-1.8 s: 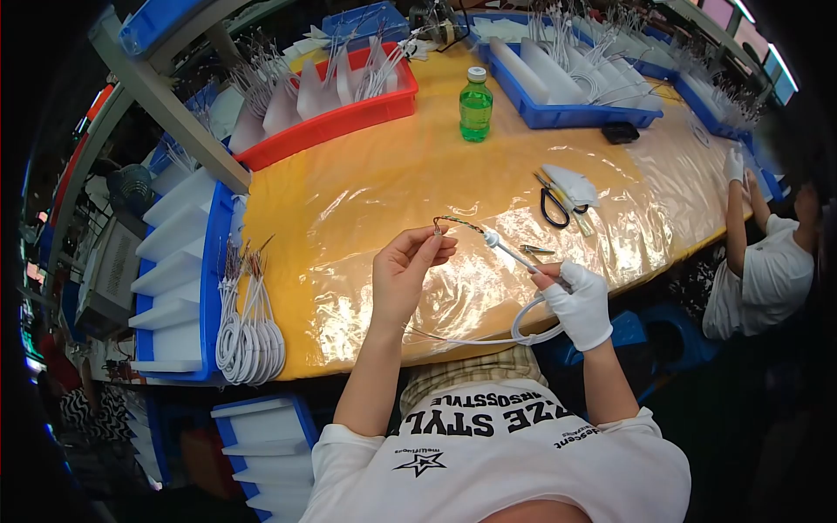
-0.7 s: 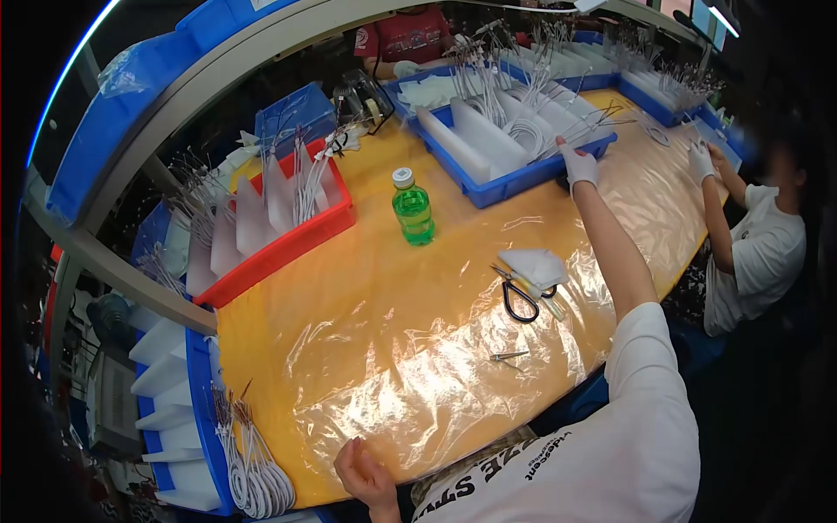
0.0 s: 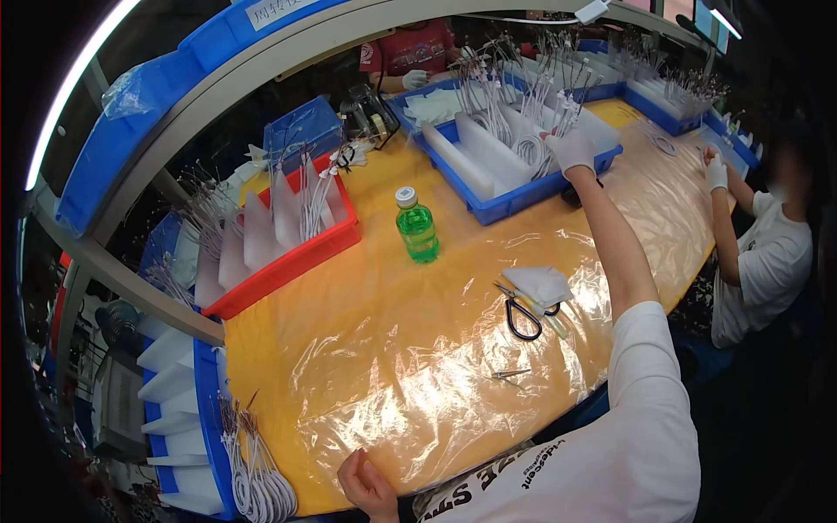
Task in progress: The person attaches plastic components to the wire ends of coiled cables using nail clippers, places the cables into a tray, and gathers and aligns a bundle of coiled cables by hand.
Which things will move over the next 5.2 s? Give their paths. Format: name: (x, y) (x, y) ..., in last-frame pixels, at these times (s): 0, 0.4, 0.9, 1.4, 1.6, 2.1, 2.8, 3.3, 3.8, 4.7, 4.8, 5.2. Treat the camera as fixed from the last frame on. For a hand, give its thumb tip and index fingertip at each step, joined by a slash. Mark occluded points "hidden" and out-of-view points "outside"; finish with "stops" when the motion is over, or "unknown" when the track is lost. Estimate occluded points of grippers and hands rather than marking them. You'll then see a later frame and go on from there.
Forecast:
left hand: (365, 467)/(355, 456) (369, 475)/(358, 467) (430, 506)/(439, 501) outside/(520, 511) outside/(535, 512) outside/(523, 499) outside/(524, 492) outside/(538, 485) (546, 518)/(555, 476) (566, 506)/(578, 476) stops
right hand: (543, 137)/(559, 139) (558, 162)/(586, 158) (575, 231)/(585, 219) (582, 222)/(583, 213) (579, 225)/(580, 216) (574, 225)/(576, 216) stops

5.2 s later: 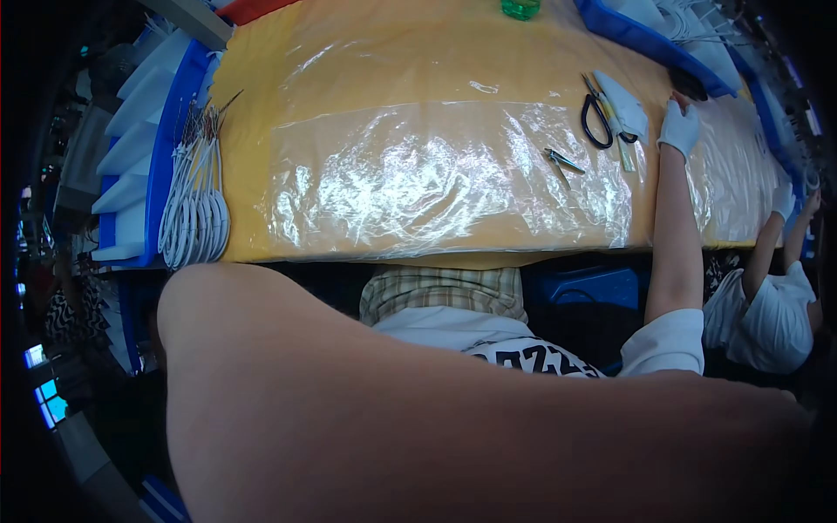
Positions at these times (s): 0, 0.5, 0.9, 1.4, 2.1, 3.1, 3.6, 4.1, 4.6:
bundle of coiled white cables: (196, 199) (196, 199) (195, 207) (208, 201) (213, 196) (387, 140) (363, 139) (354, 128) (373, 134)
left hand: (650, 353)/(681, 319) (348, 152)/(360, 110) (213, 182)/(181, 166) (225, 189)/(209, 173) (235, 183)/(225, 173) (407, 110)/(418, 100) (376, 114)/(390, 76) (330, 122)/(357, 104) (347, 114)/(374, 119)
right hand: (671, 98)/(673, 92) (673, 100)/(675, 93) (672, 101)/(672, 94) (672, 101)/(671, 95) (672, 102)/(671, 94) (416, 237)/(380, 102) (363, 212)/(366, 124) (344, 147)/(339, 117) (374, 141)/(365, 118)

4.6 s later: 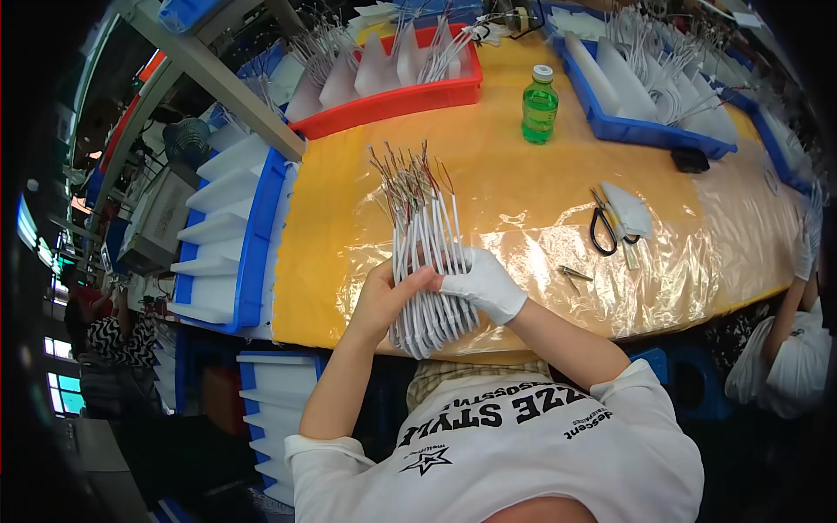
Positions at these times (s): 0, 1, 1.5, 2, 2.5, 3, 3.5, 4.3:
left hand: (410, 259)/(428, 259) (449, 261)/(453, 244) (455, 264)/(459, 256) (453, 263)/(444, 252) (453, 271)/(443, 258) (452, 274)/(440, 259) (446, 260)/(444, 250) (459, 281)/(436, 256)
right hand: (428, 281)/(422, 260) (416, 292)/(429, 256) (455, 222)/(461, 222) (454, 196)/(463, 208) (448, 198)/(457, 204) (452, 194)/(449, 203) (455, 201)/(455, 208) (458, 211)/(463, 213)

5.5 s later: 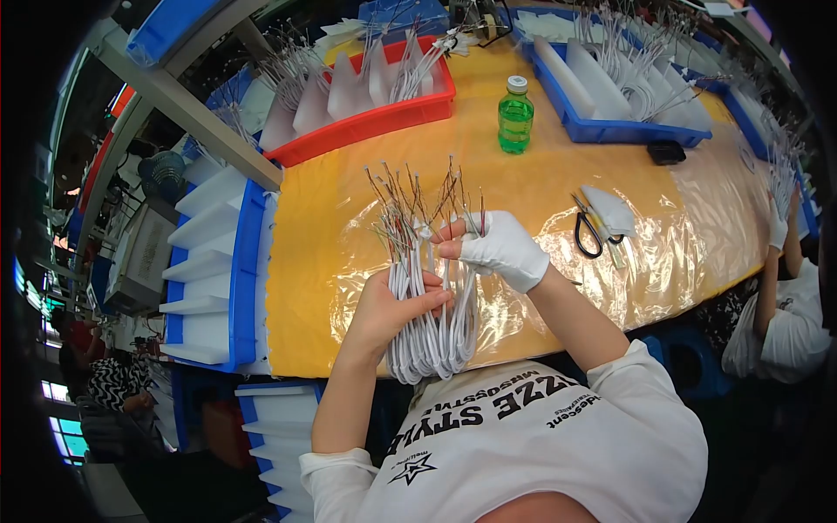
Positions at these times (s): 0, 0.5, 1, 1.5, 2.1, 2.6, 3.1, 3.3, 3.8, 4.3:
right hand: (441, 249)/(439, 240) (447, 233)/(455, 239) (452, 220)/(459, 229) (444, 236)/(448, 241) (447, 229)/(452, 232) (448, 222)/(454, 227) (434, 245)/(441, 245) (438, 241)/(446, 244) (444, 229)/(454, 233) (448, 245)/(448, 240)

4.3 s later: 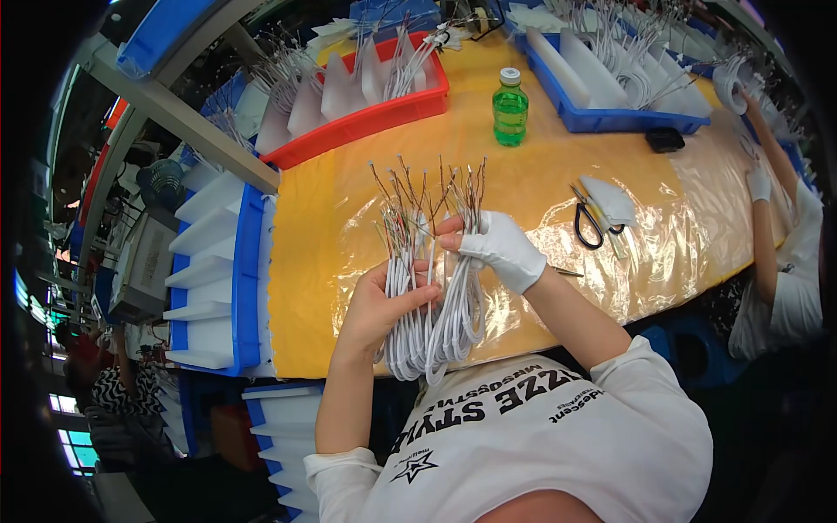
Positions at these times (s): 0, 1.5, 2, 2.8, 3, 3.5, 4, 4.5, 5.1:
left hand: (436, 291)/(428, 265) (442, 305)/(431, 289) (432, 294)/(418, 281) (436, 300)/(414, 292) (434, 301)/(412, 291) (439, 309)/(413, 295) (440, 308)/(416, 297) (439, 306)/(418, 298) (436, 300)/(416, 293)
right hand: (444, 241)/(445, 236) (453, 212)/(446, 220) (445, 228)/(442, 229) (440, 229)/(453, 233) (439, 228)/(455, 234) (441, 225)/(453, 229) (443, 223)/(456, 231) (445, 218)/(459, 226) (439, 239)/(435, 244)

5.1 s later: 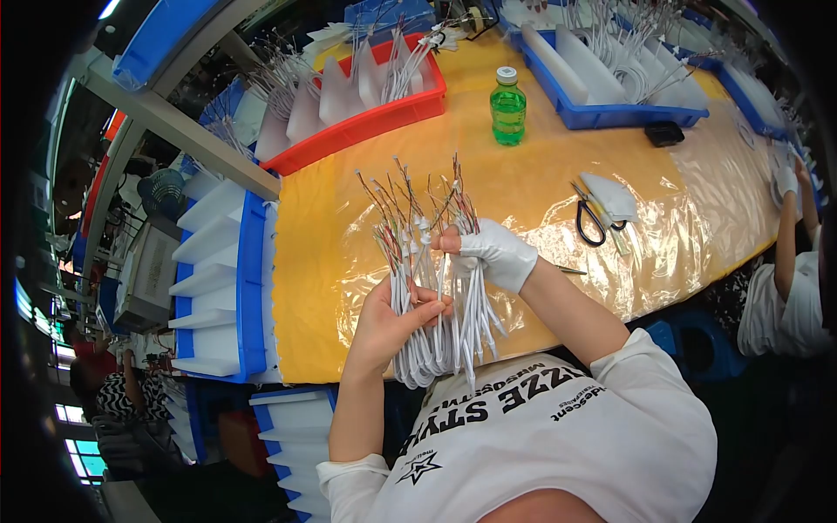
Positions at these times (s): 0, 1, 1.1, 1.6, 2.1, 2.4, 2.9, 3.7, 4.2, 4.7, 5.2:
left hand: (439, 303)/(419, 297) (438, 305)/(416, 301) (437, 306)/(417, 301) (436, 304)/(412, 298) (415, 300)/(416, 273) (420, 291)/(419, 276) (422, 293)/(413, 282) (429, 310)/(397, 298) (424, 306)/(395, 299) (426, 310)/(397, 300) (428, 312)/(399, 301)
right hand: (440, 242)/(436, 247) (439, 228)/(447, 226) (439, 228)/(450, 227) (433, 243)/(440, 239) (445, 225)/(441, 231) (432, 240)/(429, 238) (426, 247)/(431, 242) (430, 234)/(444, 237) (436, 242)/(430, 239) (431, 245)/(436, 245) (434, 233)/(437, 238)

